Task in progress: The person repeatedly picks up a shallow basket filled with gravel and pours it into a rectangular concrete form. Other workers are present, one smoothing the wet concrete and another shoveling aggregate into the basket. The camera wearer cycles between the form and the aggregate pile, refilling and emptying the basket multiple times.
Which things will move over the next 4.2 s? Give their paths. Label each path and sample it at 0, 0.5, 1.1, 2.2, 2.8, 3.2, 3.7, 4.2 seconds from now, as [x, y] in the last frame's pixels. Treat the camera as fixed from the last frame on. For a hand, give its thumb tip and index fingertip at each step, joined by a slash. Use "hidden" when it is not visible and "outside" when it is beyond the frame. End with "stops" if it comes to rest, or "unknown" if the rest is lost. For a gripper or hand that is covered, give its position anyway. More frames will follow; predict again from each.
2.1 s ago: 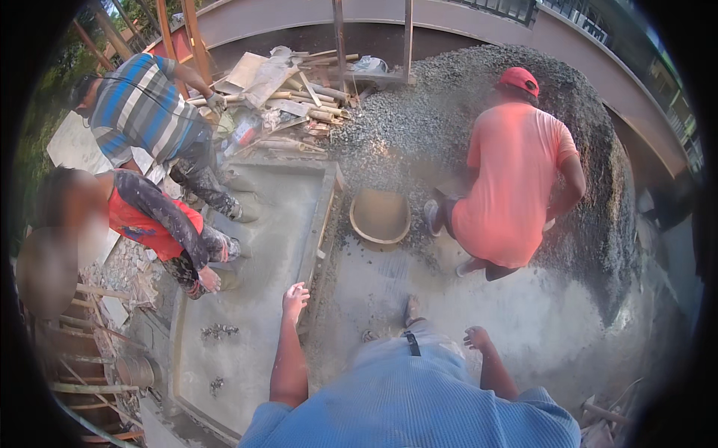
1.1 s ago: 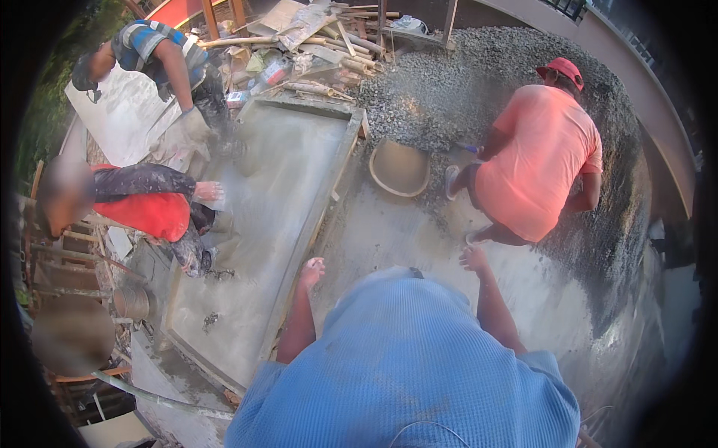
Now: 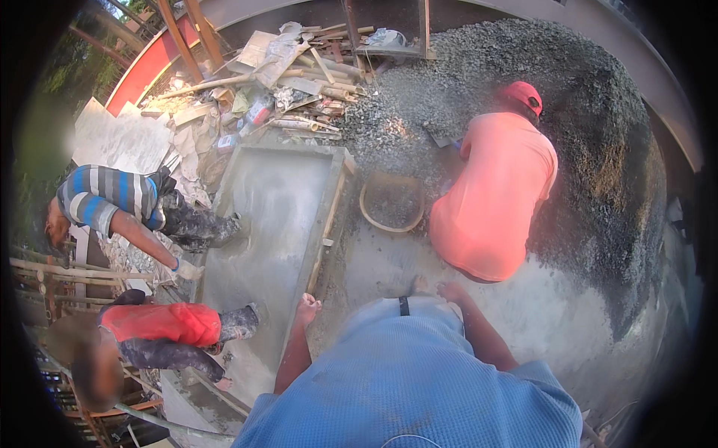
shallow tan scoop basket: [392, 203] [392, 203] [392, 203] [392, 203] [395, 194] [379, 211] [301, 261] [309, 268]
left hand: [321, 300]/[318, 296] [333, 319]/[333, 322] [304, 224]/[307, 231] [362, 179]/[358, 183] [374, 188]/[374, 190] [348, 226]/[352, 229] [278, 284]/[286, 287] [284, 287]/[292, 290]
right hand: [443, 286]/[442, 285] [475, 312]/[473, 314] [440, 252]/[438, 256] [428, 201]/[426, 206] [423, 186]/[421, 190] [413, 180]/[414, 190] [309, 227]/[316, 235] [320, 227]/[323, 233]

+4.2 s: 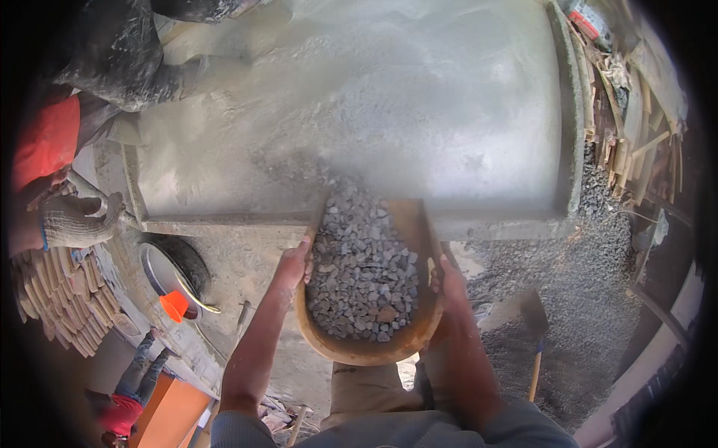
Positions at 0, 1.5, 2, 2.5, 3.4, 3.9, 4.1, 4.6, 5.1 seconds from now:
shallow tan scoop basket: [368, 280] [458, 142] [454, 325] [486, 253] stops
left hand: [307, 234]/[310, 257] [369, 108]/[381, 118] [424, 331]/[415, 313] [458, 243]/[447, 229] [337, 279]/[338, 269] [323, 264]/[324, 254] [317, 273]/[317, 263] [310, 293]/[309, 287] [332, 275]/[329, 276]
right hand: [444, 255]/[435, 265] [546, 116]/[539, 122] [476, 350]/[468, 345] [468, 297]/[469, 294] [351, 404]/[347, 400] [396, 413]/[397, 404] [396, 412]/[397, 403] [387, 406]/[386, 398] [388, 402]/[386, 395]

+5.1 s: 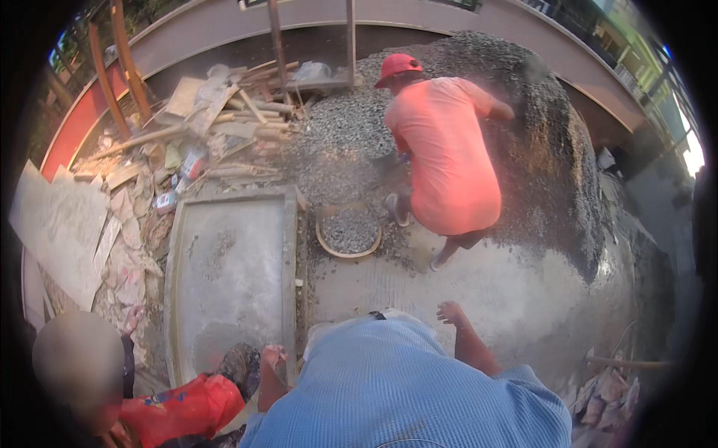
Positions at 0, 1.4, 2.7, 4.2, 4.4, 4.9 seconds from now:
shallow tan scoop basket: [349, 231] [349, 231] [349, 231] [274, 243] [274, 262] [303, 315]
left hand: [280, 344]/[285, 346] [178, 348]/[173, 371] [277, 278]/[281, 280] [254, 255]/[260, 260] [258, 280]/[265, 285] [294, 350]/[299, 348]
right hand: [438, 306]/[437, 307] [369, 221]/[364, 215] [384, 225]/[385, 228] [304, 210]/[307, 216] [300, 233]/[304, 240] [291, 277]/[299, 280]

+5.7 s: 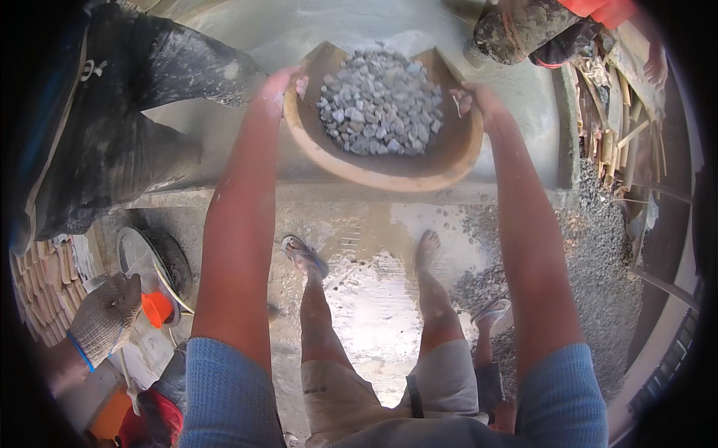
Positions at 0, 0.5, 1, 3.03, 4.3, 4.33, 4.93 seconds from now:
shallow tan scoop basket: [384, 118] [443, 214] [460, 246] [467, 229] stops
left hand: [299, 68]/[303, 76] [356, 146]/[370, 156] [447, 219]/[444, 212] [260, 317]/[244, 312] [258, 261]/[254, 265] [259, 263]/[255, 267] [297, 276]/[294, 277]
right hand: [463, 85]/[455, 92] [540, 204]/[526, 200] [476, 286]/[471, 284] [363, 423]/[362, 416] [366, 423]/[365, 417] [368, 424]/[368, 418] [397, 414]/[394, 408]

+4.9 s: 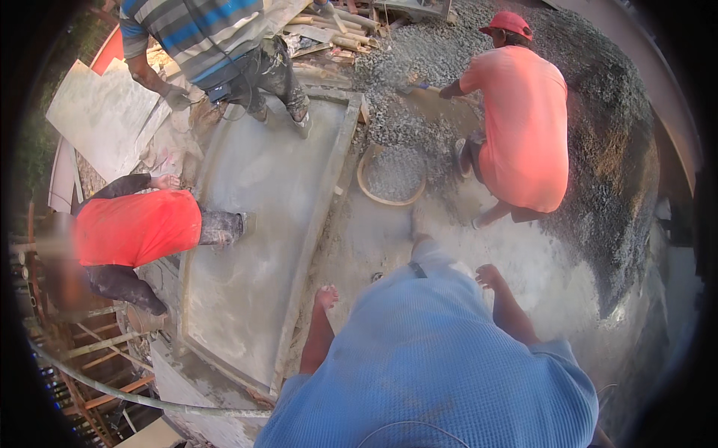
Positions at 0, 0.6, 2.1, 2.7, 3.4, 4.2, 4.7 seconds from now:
shallow tan scoop basket: [393, 175] [393, 175] [393, 175] [392, 173] [396, 168] [344, 243] [304, 342]
left hand: [332, 285]/[335, 288] [339, 223]/[340, 229] [345, 240]/[347, 243] [364, 155]/[359, 158] [368, 152]/[364, 159] [297, 273]/[300, 268] [275, 373]/[277, 372]
right hand: [477, 269]/[474, 270] [434, 167]/[431, 170] [447, 197]/[447, 200] [433, 171]/[431, 179] [417, 159]/[414, 162] [333, 204]/[337, 212] [277, 317]/[283, 321]

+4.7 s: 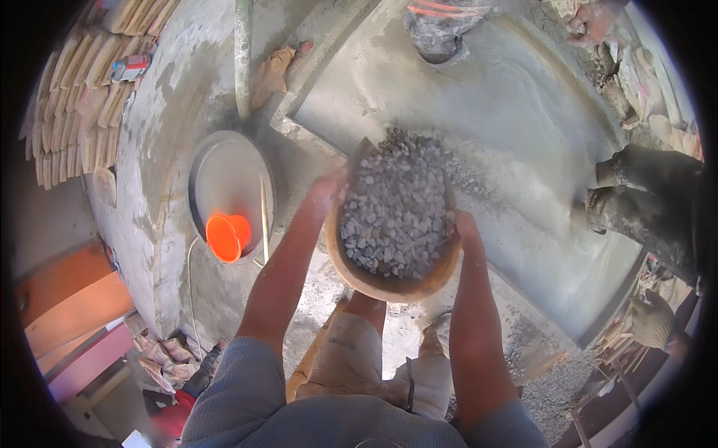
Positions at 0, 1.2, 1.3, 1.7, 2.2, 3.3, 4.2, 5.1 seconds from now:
shallow tan scoop basket: [394, 222] [412, 229] [419, 264] [475, 339] [509, 335] stops
left hand: [345, 170]/[347, 174] [356, 164]/[363, 170] [373, 206]/[377, 206] [475, 337]/[476, 327] [477, 336]/[483, 324] [405, 324]/[402, 318] [432, 345]/[430, 338] [467, 353]/[466, 344]
right hand: [457, 208]/[449, 219] [501, 238]/[494, 239] [504, 282]/[497, 279] [481, 376]/[484, 376] [381, 422]/[378, 419] [396, 436]/[395, 431] [416, 427]/[416, 422] [436, 431]/[436, 426]

